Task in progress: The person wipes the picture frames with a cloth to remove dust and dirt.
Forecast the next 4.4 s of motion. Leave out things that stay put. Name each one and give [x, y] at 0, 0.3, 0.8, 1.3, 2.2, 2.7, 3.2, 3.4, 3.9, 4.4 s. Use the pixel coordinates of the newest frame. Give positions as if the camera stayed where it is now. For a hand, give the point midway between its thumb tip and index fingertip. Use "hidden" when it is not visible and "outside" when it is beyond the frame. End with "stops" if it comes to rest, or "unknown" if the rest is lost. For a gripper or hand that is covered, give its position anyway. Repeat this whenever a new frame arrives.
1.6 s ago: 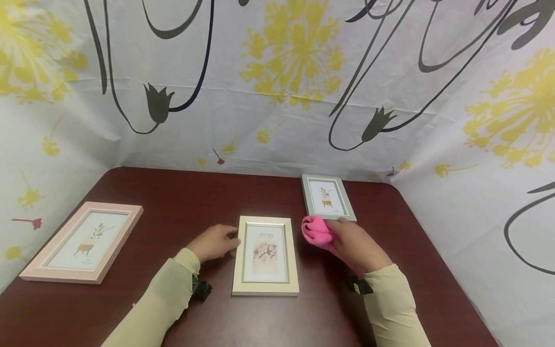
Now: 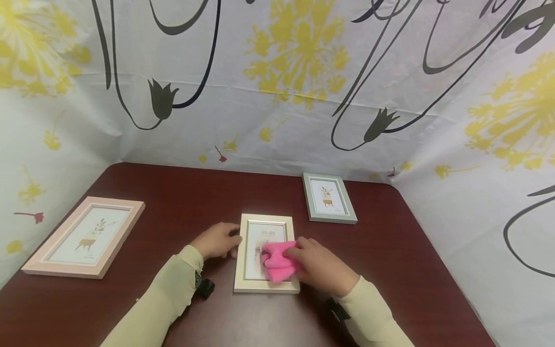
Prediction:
pink cloth: [280, 260] [280, 271] [278, 228] [277, 248] [278, 226] [279, 250] [282, 257] [278, 256] [250, 285] [278, 283]
right hand: [294, 264] [294, 274] [287, 233] [291, 251] [289, 230] [293, 252] [295, 257] [291, 255] [260, 281] [285, 280]

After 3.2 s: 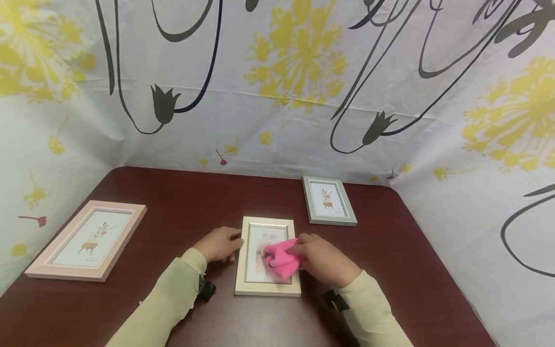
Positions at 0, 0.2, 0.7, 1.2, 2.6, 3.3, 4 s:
pink cloth: [283, 258] [278, 257] [251, 286] [278, 284] [287, 266] [271, 278] [283, 217]
right hand: [296, 259] [291, 256] [261, 282] [286, 281] [294, 272] [283, 277] [297, 218]

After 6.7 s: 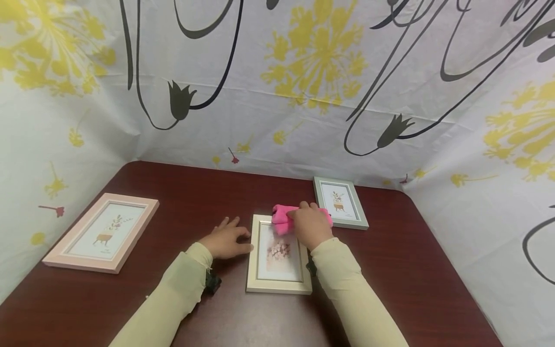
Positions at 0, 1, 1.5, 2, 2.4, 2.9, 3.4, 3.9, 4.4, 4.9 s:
pink cloth: [288, 219] [264, 221] [267, 247] [268, 261] [268, 259] [266, 259] [262, 240] [263, 236] [263, 260] [263, 226]
left hand: [256, 243] [253, 247] [248, 246] [249, 252] [251, 259] stops
right hand: [295, 220] [274, 225] [279, 250] [281, 266] [281, 266] [278, 266] [277, 244] [276, 241] [277, 260] [275, 233]

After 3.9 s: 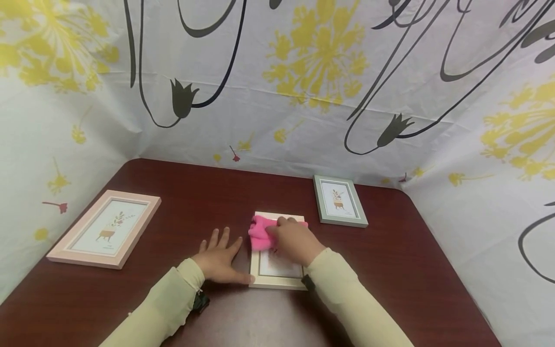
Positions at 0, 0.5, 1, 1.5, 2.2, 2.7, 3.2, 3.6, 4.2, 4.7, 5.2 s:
cream picture frame: [280, 250] [280, 250] [280, 250] [280, 250] [280, 250] [280, 250] [280, 250] [280, 250] [283, 250] [276, 245] [242, 220]
pink cloth: [265, 233] [265, 257] [265, 224] [264, 261] [265, 223] [327, 228] [334, 243] stops
right hand: [277, 239] [278, 257] [276, 231] [278, 266] [277, 224] [337, 229] [346, 244] stops

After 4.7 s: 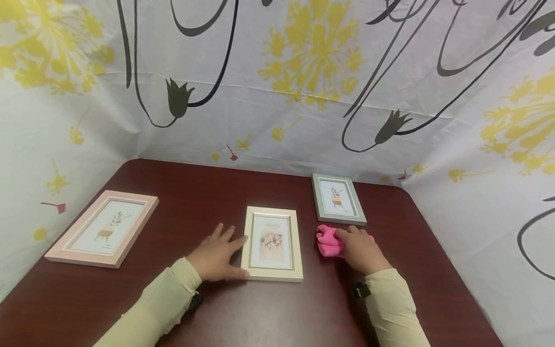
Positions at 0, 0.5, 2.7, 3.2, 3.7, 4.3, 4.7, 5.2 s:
cream picture frame: [271, 243] [238, 219] [196, 185] stops
pink picture frame: [105, 227] [105, 227] hidden hidden [146, 271] [257, 237] [264, 244] [267, 246]
left hand: [252, 256] [219, 229] unknown

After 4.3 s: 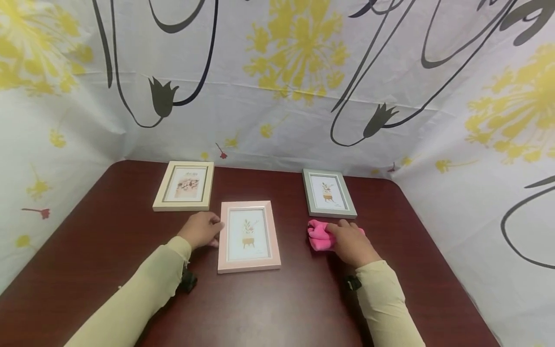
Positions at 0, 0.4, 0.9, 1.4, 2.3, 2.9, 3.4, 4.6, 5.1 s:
pink picture frame: [248, 235] [255, 241] [258, 244] stops
pink cloth: [323, 235] [322, 236] [322, 235] [316, 226] [276, 221] [280, 264] [275, 239] [274, 256] [275, 217]
left hand: [225, 225] [232, 232] [233, 234] [236, 239] stops
right hand: [335, 237] [335, 237] [334, 236] [329, 228] [287, 222] [293, 264] [289, 239] [287, 253] [287, 220]

